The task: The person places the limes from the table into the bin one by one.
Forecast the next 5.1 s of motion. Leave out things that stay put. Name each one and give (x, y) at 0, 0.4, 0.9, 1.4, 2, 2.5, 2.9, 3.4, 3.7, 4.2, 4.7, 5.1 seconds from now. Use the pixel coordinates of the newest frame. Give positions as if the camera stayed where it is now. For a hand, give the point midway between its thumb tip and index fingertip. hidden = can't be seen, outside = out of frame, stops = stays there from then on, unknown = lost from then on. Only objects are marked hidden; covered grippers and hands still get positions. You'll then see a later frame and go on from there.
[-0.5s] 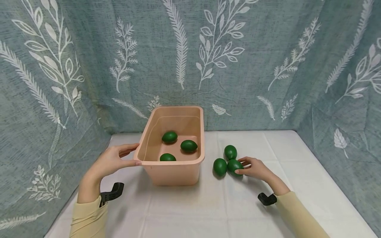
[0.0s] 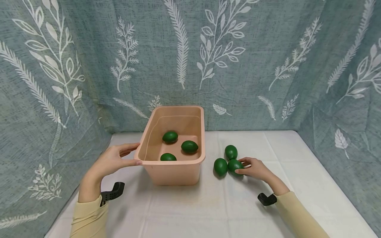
green lime: (236, 167) (237, 167) (239, 157) (232, 138) (214, 125) (196, 122) (183, 125) (191, 158) stops
right hand: (227, 164) (229, 164) (230, 154) (224, 137) (206, 124) (189, 121) (176, 121) (186, 121) (198, 124) (211, 138) (217, 154) (217, 160)

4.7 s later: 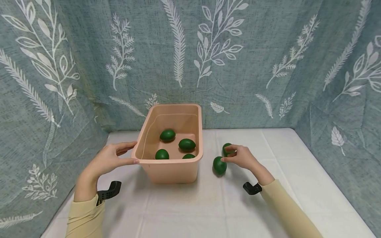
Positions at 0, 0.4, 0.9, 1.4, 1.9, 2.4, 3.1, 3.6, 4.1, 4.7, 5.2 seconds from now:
green lime: (220, 166) (220, 166) (218, 165) (218, 164) (220, 154) (220, 139) (205, 123) (189, 121) (176, 156) stops
right hand: (214, 152) (214, 159) (210, 161) (210, 160) (212, 151) (212, 137) (197, 121) (181, 119) (180, 118) (205, 127) (217, 138)

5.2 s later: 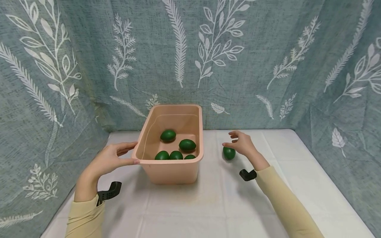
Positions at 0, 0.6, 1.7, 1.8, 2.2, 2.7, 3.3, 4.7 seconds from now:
green lime: (229, 152) (229, 151) (229, 151) (229, 150) (228, 144) (224, 133) (216, 119) (177, 142)
right hand: (217, 138) (220, 146) (220, 148) (220, 147) (219, 141) (215, 131) (206, 117) (172, 116)

